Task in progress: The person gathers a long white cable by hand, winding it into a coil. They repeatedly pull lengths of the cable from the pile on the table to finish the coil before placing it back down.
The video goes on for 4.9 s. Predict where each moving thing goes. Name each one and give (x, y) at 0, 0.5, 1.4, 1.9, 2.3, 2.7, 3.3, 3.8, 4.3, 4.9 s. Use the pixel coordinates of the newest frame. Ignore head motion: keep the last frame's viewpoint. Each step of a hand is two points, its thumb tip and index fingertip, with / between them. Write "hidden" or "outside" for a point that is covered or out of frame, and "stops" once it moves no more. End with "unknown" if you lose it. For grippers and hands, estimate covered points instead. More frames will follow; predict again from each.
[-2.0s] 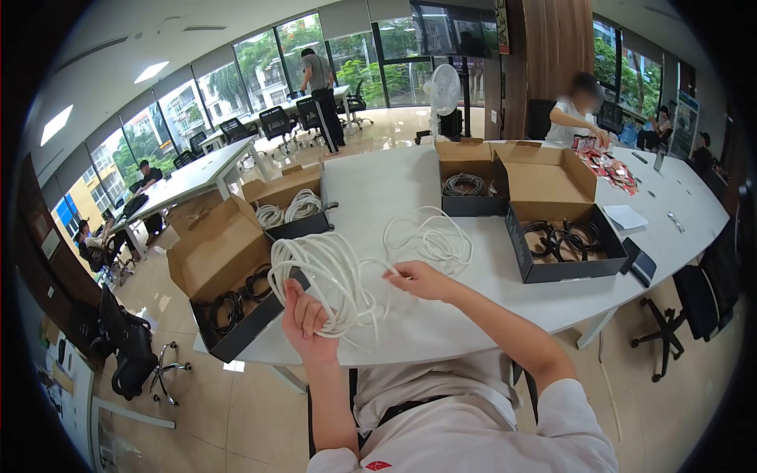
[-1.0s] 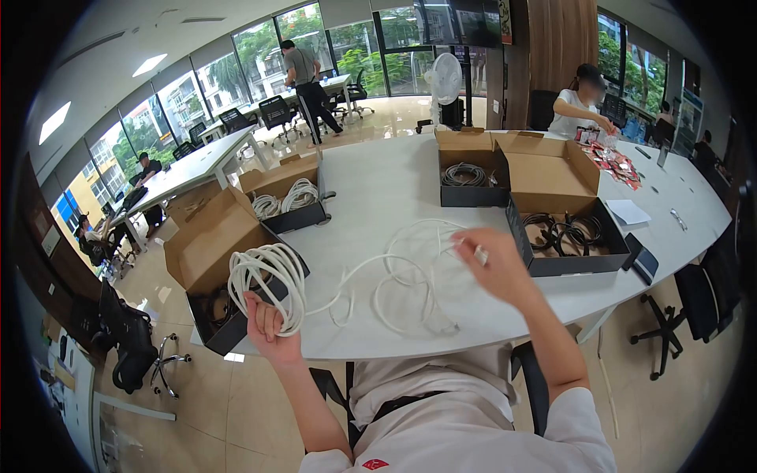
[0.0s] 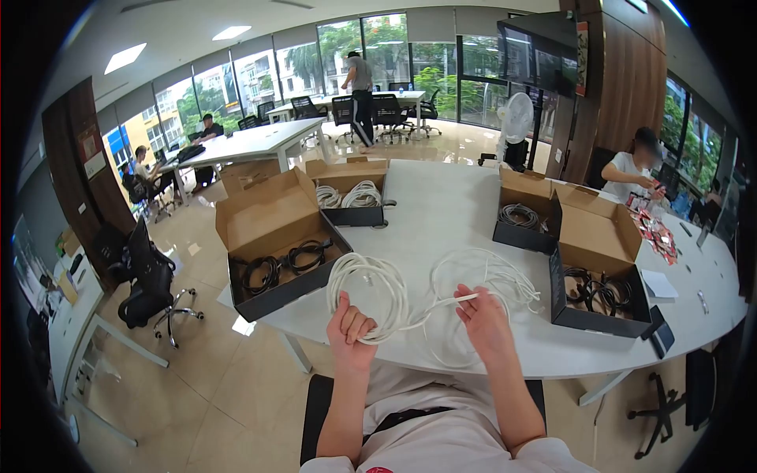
long white cable: (369, 298) (327, 287) (329, 291) (416, 341) (429, 351) (451, 374) (472, 390) (451, 414) (467, 408) (495, 382)
left hand: (340, 299)/(342, 304) (284, 296)/(285, 289) (306, 298)/(311, 291) (396, 333)/(402, 331) (415, 335)/(421, 331) (465, 356)/(476, 348) (470, 377)/(489, 355) (422, 436)/(479, 389) (442, 428)/(486, 358) (464, 385)/(486, 340)
right hand: (485, 291)/(475, 289) (598, 309)/(599, 315) (473, 349)/(450, 364) (446, 349)/(451, 315) (439, 371)/(437, 351) (451, 416)/(447, 406) (465, 432)/(467, 425) (487, 442)/(472, 433) (503, 429)/(489, 420) (507, 419)/(505, 412)

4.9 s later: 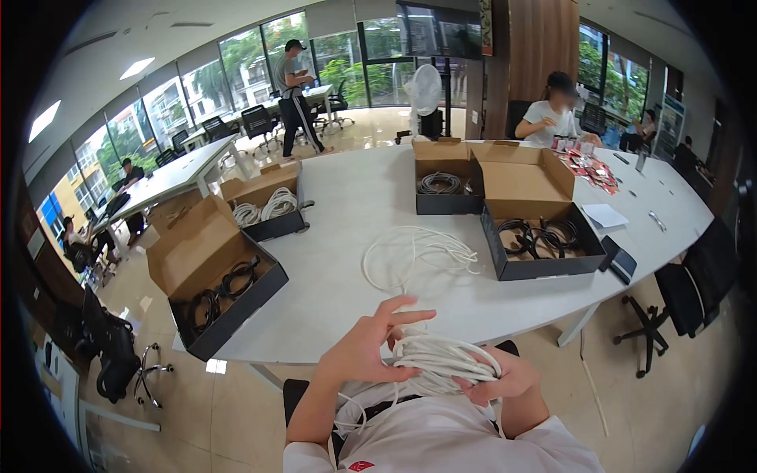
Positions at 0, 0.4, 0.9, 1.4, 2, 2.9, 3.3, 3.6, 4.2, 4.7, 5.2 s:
long white cable: (444, 361) (451, 361) (445, 364) (322, 327) (275, 324) (215, 294) (203, 304) (213, 310) (217, 322) (260, 301) (297, 298)
left hand: (414, 371)/(422, 321) (437, 352)/(439, 325) (419, 366)/(428, 363) (291, 344)/(300, 364) (245, 354)/(254, 370) (192, 317)/(203, 334) (185, 329)/(200, 347) (196, 335)/(213, 354) (199, 341)/(213, 359) (230, 316)/(239, 329) (261, 313)/(274, 324)
right hand: (469, 395)/(465, 389) (466, 393)/(463, 381) (479, 373)/(473, 362) (383, 355)/(398, 322) (358, 386)/(342, 376) (446, 357)/(456, 355) (448, 385)/(439, 372) (376, 409)/(386, 396) (464, 312)/(454, 306) (505, 240)/(493, 213) (391, 341)/(380, 316)

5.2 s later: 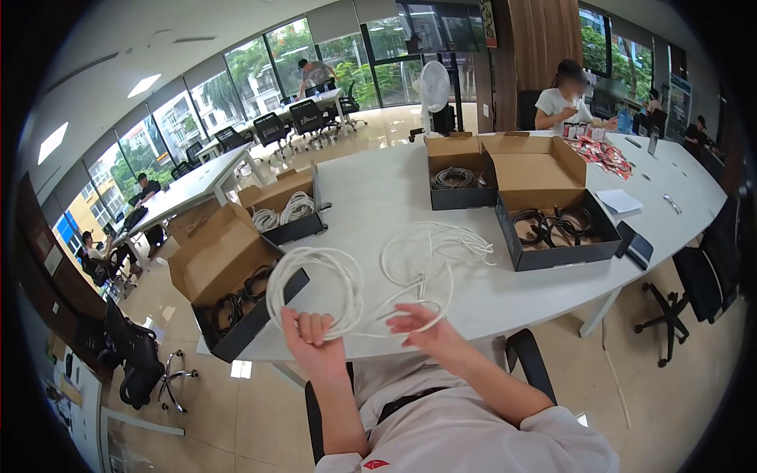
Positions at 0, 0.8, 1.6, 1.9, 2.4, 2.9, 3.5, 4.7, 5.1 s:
long white cable: (316, 294) (429, 334) (439, 339) (433, 337) (416, 322) (383, 308) (414, 311) (442, 303) (434, 310)
left hand: (282, 310)/(294, 320) (422, 333)/(425, 329) (424, 328)/(421, 312) (419, 343)/(421, 318) (400, 324)/(390, 295) (356, 303)/(355, 313) (389, 310)/(383, 323) (437, 367)/(459, 356) (457, 293)/(448, 264)
right hand: (408, 332)/(397, 309) (446, 311)/(440, 284) (445, 337)/(445, 333) (443, 340)/(441, 331) (425, 322)/(416, 310) (426, 287)/(435, 243) (453, 298)/(435, 278) (463, 298)/(460, 291) (453, 315)/(448, 302)

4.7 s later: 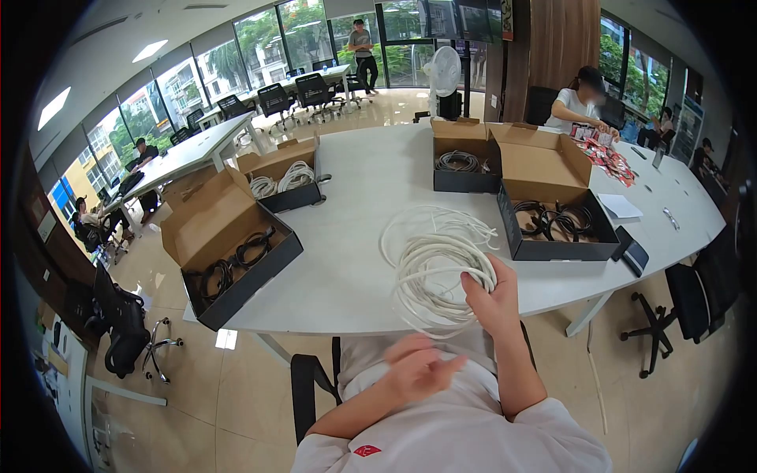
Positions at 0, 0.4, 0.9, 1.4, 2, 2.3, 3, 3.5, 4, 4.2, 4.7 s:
long white cable: (442, 281) (433, 288) (479, 282) (461, 277) (431, 279) (452, 284) (430, 285) (421, 281) (372, 261) (378, 260) (419, 272)
left hand: (433, 347)/(457, 337) (458, 272)/(450, 243) (462, 373)/(468, 326) (406, 286)/(416, 275) (366, 261)/(363, 256) (376, 302)/(399, 286) (413, 309)/(412, 301) (384, 277)/(394, 294) (340, 265)/(339, 296) (349, 270)/(353, 300) (385, 285)/(386, 311)
right hand: (465, 278)/(462, 270) (453, 294)/(450, 280) (513, 264)/(513, 245) (488, 262)/(488, 244) (443, 283)/(445, 269) (477, 270)/(476, 259) (465, 262)/(448, 260) (438, 277)/(431, 268) (421, 342)/(405, 305) (413, 313)/(408, 307) (434, 294)/(419, 294)

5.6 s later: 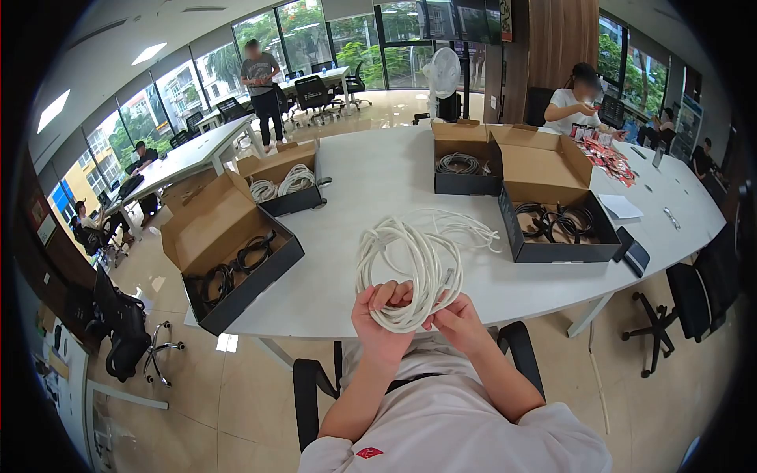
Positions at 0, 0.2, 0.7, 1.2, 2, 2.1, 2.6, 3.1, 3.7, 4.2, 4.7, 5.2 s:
long white cable: (406, 276) (413, 276) (418, 276) (412, 273) (418, 274) (421, 276) (435, 279) (419, 278) (420, 279) (414, 278) (402, 262) (425, 286)
left hand: (373, 287)/(373, 310) (380, 289)/(379, 312) (386, 291)/(386, 313) (382, 287)/(382, 309) (387, 288)/(387, 310) (391, 289)/(390, 313) (413, 291)/(407, 311) (401, 289)/(398, 308) (415, 295)/(429, 282) (393, 285)/(410, 282) (385, 277)/(402, 287) (382, 287)/(394, 307)
right hand: (438, 311)/(428, 309) (444, 310)/(432, 305) (447, 303)/(436, 299) (443, 300)/(437, 293) (464, 280)/(457, 265) (461, 278)/(454, 263) (459, 281)/(452, 280) (475, 272)/(477, 261) (453, 288)/(458, 283) (456, 279)/(459, 280) (523, 278)/(512, 276) (432, 295)/(421, 305)

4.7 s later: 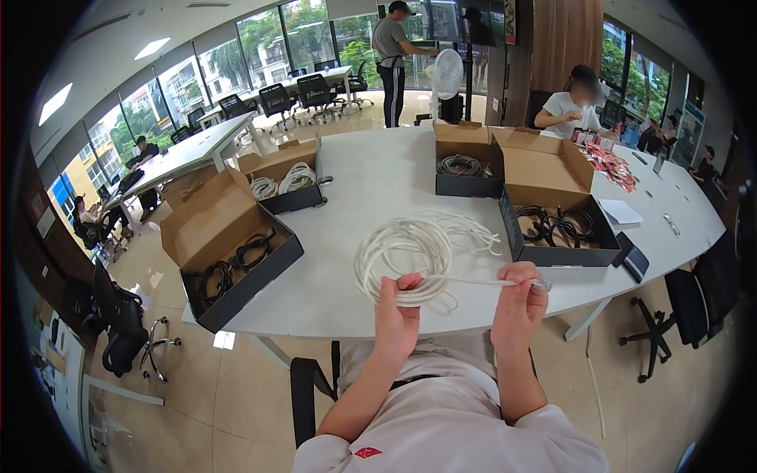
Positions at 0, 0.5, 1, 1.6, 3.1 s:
long white cable: (403, 263) (425, 287) (434, 301) (414, 287) (443, 253)
left hand: (385, 278)/(402, 288) (382, 288)/(393, 308) (407, 291)/(410, 296) (386, 283)/(391, 290) (440, 262)/(441, 255)
right hand: (524, 281)/(513, 279) (432, 297)/(421, 306) (448, 297)/(444, 300) (469, 309)/(440, 288) (454, 256)/(449, 251)

